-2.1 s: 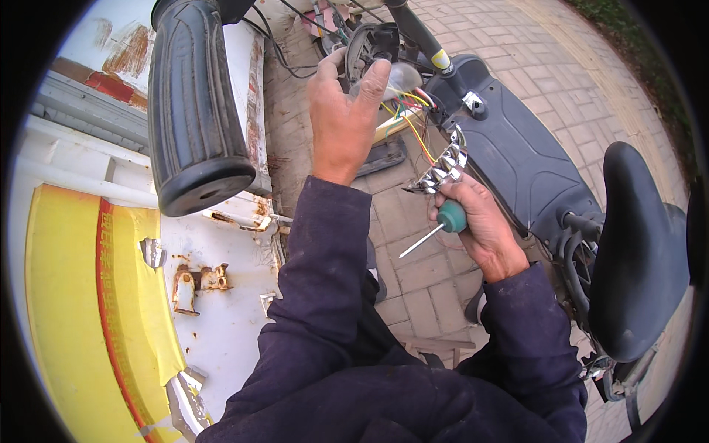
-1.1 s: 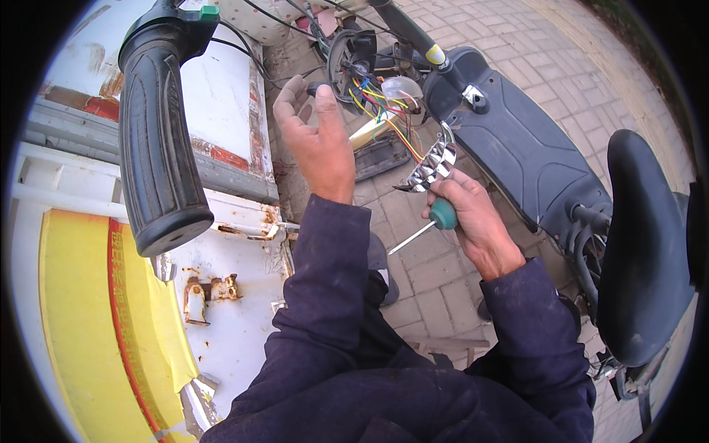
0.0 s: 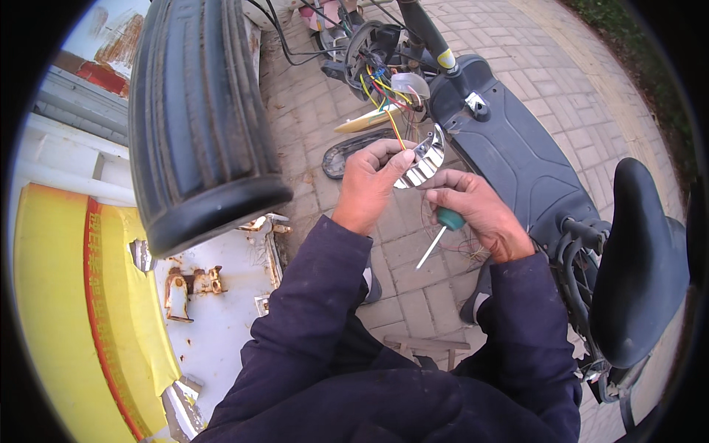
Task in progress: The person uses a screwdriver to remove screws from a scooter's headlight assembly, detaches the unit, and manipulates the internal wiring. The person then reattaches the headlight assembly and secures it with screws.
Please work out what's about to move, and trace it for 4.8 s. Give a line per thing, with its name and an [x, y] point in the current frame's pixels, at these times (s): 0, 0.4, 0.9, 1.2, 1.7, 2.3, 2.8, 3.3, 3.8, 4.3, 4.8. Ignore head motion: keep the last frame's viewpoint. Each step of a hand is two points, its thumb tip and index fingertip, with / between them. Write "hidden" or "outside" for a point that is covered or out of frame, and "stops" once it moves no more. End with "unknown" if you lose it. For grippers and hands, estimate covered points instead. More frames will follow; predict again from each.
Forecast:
chrome headlight reflector: [422, 163] [416, 172] [398, 167] [397, 164] [407, 166] [412, 163] [410, 163] [409, 159] [413, 141] [399, 143] [398, 143]
green-handled screwdriver: [444, 227] [466, 190] [487, 150] [512, 187] [516, 167] [514, 165] [504, 155] [503, 159] [501, 164] stops
clear plastic lens cover: [410, 85] [404, 90] [466, 113] [510, 161] [517, 141] [515, 143] [506, 135] [501, 138] stops
left hand: [412, 152]/[416, 149] [402, 159]/[408, 158] [387, 157]/[392, 156] [381, 153]/[387, 151] [395, 156]/[401, 156] [401, 153]/[405, 155] [400, 152]/[404, 154] [397, 150]/[400, 147] [414, 157]/[405, 139] [393, 163]/[388, 140] [388, 161]/[381, 141]
right hand: [434, 185]/[429, 180] [421, 113]/[412, 77] [478, 113]/[472, 105] [515, 161]/[512, 166] [525, 151]/[521, 152] [524, 149]/[519, 154] [513, 136]/[510, 138] [511, 137]/[508, 137] [504, 142]/[502, 140] [502, 145]/[501, 145] [501, 145]/[498, 146]

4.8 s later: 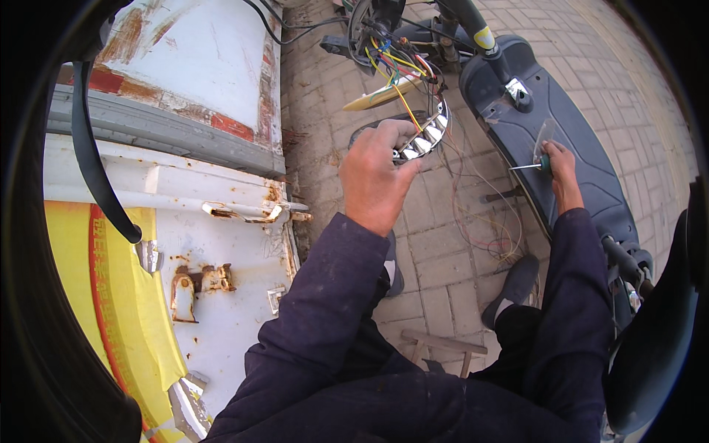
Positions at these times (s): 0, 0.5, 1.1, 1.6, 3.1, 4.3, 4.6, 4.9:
green-handled screwdriver: [538, 165] [538, 162] [538, 156] [536, 149] [537, 148] [535, 154] stops
left hand: [413, 157]/[405, 133] [420, 158]/[410, 132] [425, 163]/[415, 133] [426, 160]/[414, 132] [437, 158]/[425, 135] [420, 160]/[416, 132] [417, 158]/[413, 127] [417, 160]/[414, 124]
right hand: [543, 140]/[539, 140] [543, 138]/[539, 139] [543, 131]/[544, 131] [542, 125]/[542, 124] [543, 123]/[540, 124] [539, 130]/[537, 131] stops

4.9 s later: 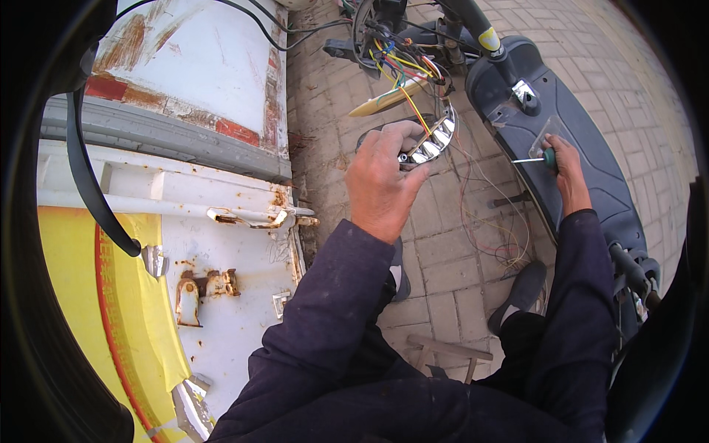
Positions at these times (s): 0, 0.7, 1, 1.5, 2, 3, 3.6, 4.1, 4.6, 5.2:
chrome headlight reflector: [434, 141] [434, 138] [430, 138] [444, 140] [453, 143] [453, 145] [443, 137] [442, 134] stops
green-handled screwdriver: [543, 159] [542, 160] [542, 160] [542, 160] [540, 160] [540, 162] [540, 164] [537, 175] [539, 183] [543, 181]
clear plastic lens cover: [544, 134] [543, 135] [544, 134] [545, 135] [547, 134] [548, 134] [544, 136] [543, 140] [540, 142] [528, 153]
left hand: [421, 167]/[417, 131] [416, 167]/[414, 129] [429, 161]/[410, 130] [442, 160]/[422, 132] [450, 167]/[430, 138] [441, 163]/[430, 140] [423, 167]/[423, 140] [422, 166]/[420, 141] [421, 164]/[409, 134] [435, 144]/[416, 127]
right hand: [546, 133]/[544, 135] [545, 134]/[542, 135] [545, 134]/[542, 137] [545, 134]/[541, 137] [544, 135]/[541, 136] [543, 136]/[541, 139] [542, 139]/[541, 143] [537, 148]/[550, 147] [537, 153]/[553, 151] [533, 156]/[543, 156]

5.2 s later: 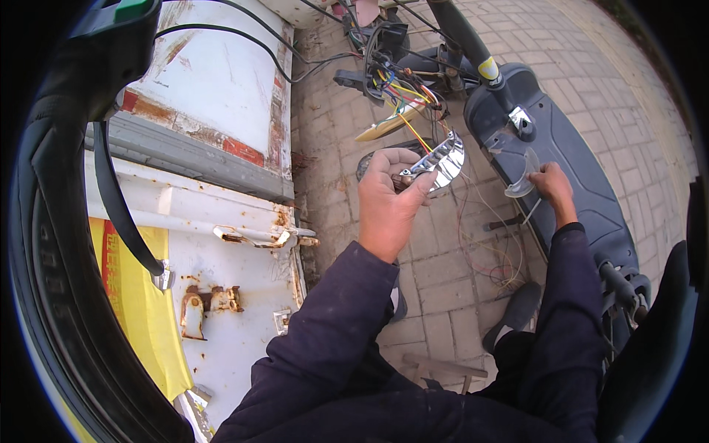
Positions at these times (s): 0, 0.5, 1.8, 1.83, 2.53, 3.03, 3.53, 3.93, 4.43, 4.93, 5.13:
chrome headlight reflector: [440, 163] [436, 158] [430, 179] [427, 178] [417, 171] [423, 153] [433, 148] [430, 144] [430, 153] stops
green-handled screwdriver: [537, 204] [481, 261] hidden hidden [480, 161] [499, 175] [501, 190] [504, 198] [503, 206] [495, 211] [491, 213]
clear plastic lens cover: [523, 177] [460, 255] [477, 258] [477, 258] [477, 258] [477, 258] [477, 258] [477, 258] hidden hidden hidden
left hand: [434, 175]/[416, 158] [428, 170]/[412, 155] [417, 174]/[419, 164] [414, 173]/[416, 163] [394, 159]/[404, 149] [397, 143]/[404, 134] [418, 138]/[420, 127] [430, 148]/[423, 119] [424, 154]/[416, 121] [427, 157]/[420, 120] [427, 160]/[422, 128]
right hand: [528, 180]/[537, 179] [471, 244]/[474, 240] [421, 118]/[416, 119] [422, 117]/[417, 118] [454, 124]/[459, 120] [479, 125]/[480, 128] [470, 140]/[475, 145] [474, 146]/[483, 146] [477, 153]/[482, 147] stops

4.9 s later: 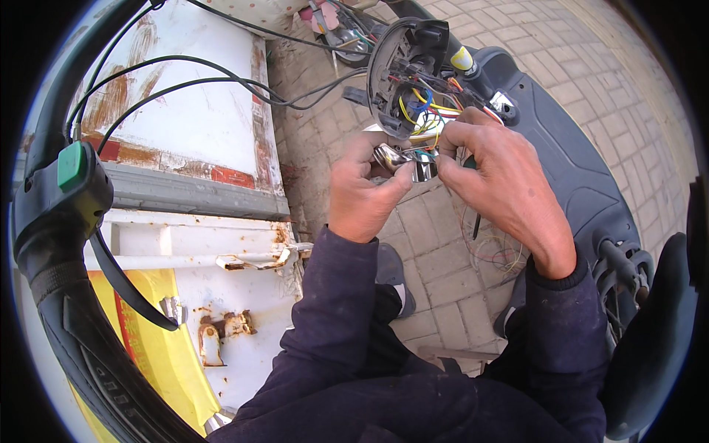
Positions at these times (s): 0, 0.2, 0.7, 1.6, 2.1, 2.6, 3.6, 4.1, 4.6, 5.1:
green-handled screwdriver: [479, 216] [475, 219] [474, 215] [474, 219] [474, 219] [471, 216] [460, 208] [457, 205] [456, 206] [460, 202]
left hand: [406, 167]/[395, 130] [407, 169]/[398, 137] [409, 162]/[393, 129] [402, 168]/[390, 139] [407, 169]/[395, 139] [409, 169]/[400, 141] [413, 167]/[399, 137] [414, 166]/[396, 139] [412, 165]/[398, 139] [415, 163]/[403, 141]
right hand: [452, 159]/[458, 151] [451, 160]/[458, 153] [453, 159]/[457, 154] [449, 158]/[456, 153] [451, 160]/[457, 154] [450, 160]/[459, 154] [438, 146]/[452, 143] [439, 146]/[451, 142] [434, 150]/[445, 147] [436, 145]/[446, 138]

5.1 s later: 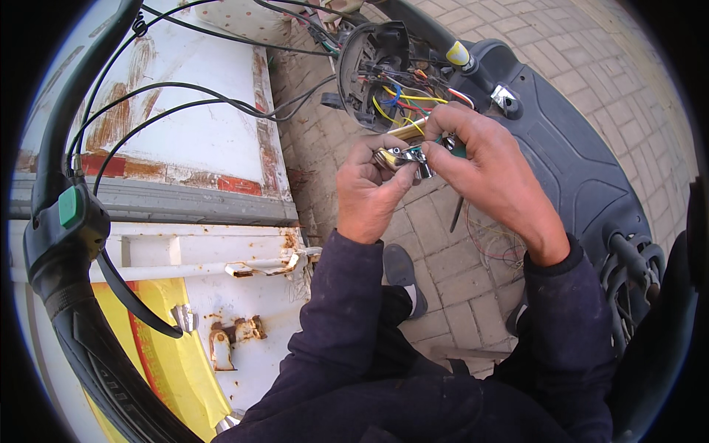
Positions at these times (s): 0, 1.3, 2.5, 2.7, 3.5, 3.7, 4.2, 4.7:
chrome headlight reflector: [405, 161] [422, 175] [403, 188] [388, 205] [405, 188] [403, 184] [410, 178] [412, 177]
green-handled screwdriver: [460, 204] hidden [498, 207] [491, 207] [478, 229] [469, 220] [470, 213] [470, 210]
left hand: [414, 165]/[401, 143] [434, 168]/[428, 159] [356, 160]/[368, 165] [339, 172]/[351, 180] [366, 162]/[372, 168] [368, 161]/[375, 162] [374, 158]/[381, 154] [376, 159]/[379, 147]
right hand: [432, 146]/[442, 138] [441, 158]/[449, 151] [458, 159]/[461, 161] [449, 163]/[449, 167] [430, 192]/[423, 179] [429, 197]/[422, 179] [436, 187]/[431, 170] [437, 185]/[433, 170]

